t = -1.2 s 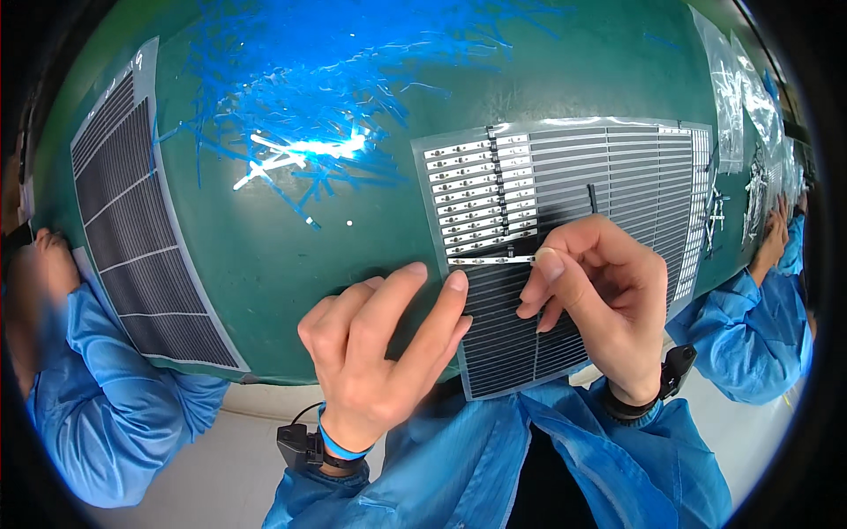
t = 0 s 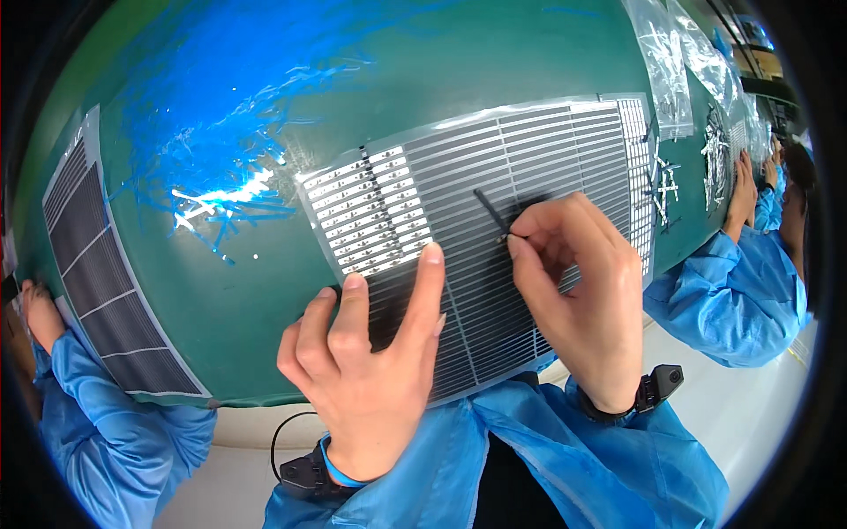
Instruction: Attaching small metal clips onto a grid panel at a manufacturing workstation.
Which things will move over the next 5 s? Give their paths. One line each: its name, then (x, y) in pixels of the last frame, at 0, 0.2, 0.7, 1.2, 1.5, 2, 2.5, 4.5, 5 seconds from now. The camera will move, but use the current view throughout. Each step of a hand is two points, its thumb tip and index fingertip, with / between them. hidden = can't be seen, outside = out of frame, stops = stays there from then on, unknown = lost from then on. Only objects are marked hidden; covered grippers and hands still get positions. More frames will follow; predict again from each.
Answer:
thin white strip clip with black back: (492, 213) (502, 211) (516, 214) (472, 363) (453, 365) (442, 363) (463, 382) (401, 279) (403, 269)
left hand: (416, 321)/(426, 265) (409, 336)/(390, 281) (432, 382)/(444, 347) (455, 378)/(457, 356) (435, 372)/(425, 363) (414, 365)/(403, 358) (451, 417)/(447, 406) (397, 349)/(393, 312) (405, 338)/(390, 294)
right hand: (519, 247)/(533, 237) (524, 252)/(535, 242) (539, 253)/(549, 244) (494, 366)/(494, 352) (486, 365)/(487, 346) (486, 365)/(482, 350) (480, 387)/(475, 375) (459, 271)/(448, 267) (449, 263)/(446, 263)

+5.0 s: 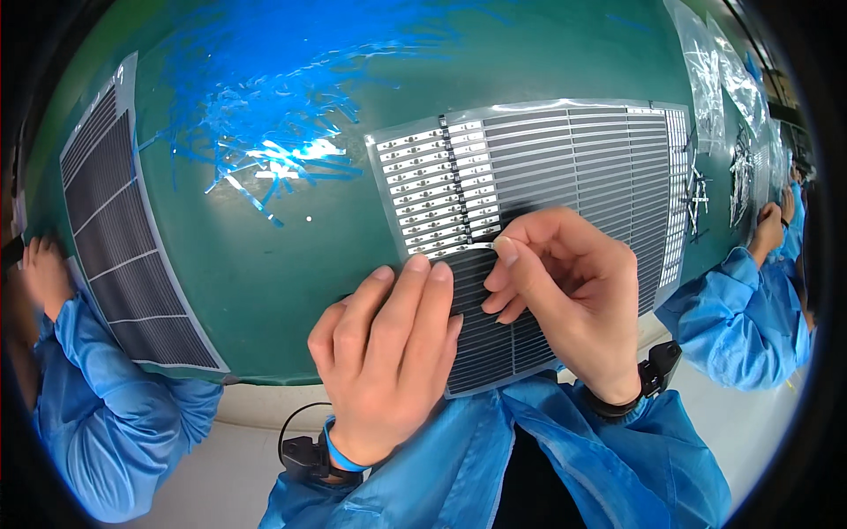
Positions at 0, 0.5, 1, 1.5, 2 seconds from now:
thin white strip clip with black back: hidden hidden (687, 202) (631, 276) (541, 328)
left hand: (446, 320)/(441, 273) (469, 305)/(488, 247) (469, 319)/(410, 253) (561, 343)/(561, 286) (500, 342)/(515, 319)
right hand: (506, 246)/(501, 246) (700, 211)/(690, 211) (694, 217)/(697, 214) (638, 282)/(643, 270) (557, 336)/(557, 312)

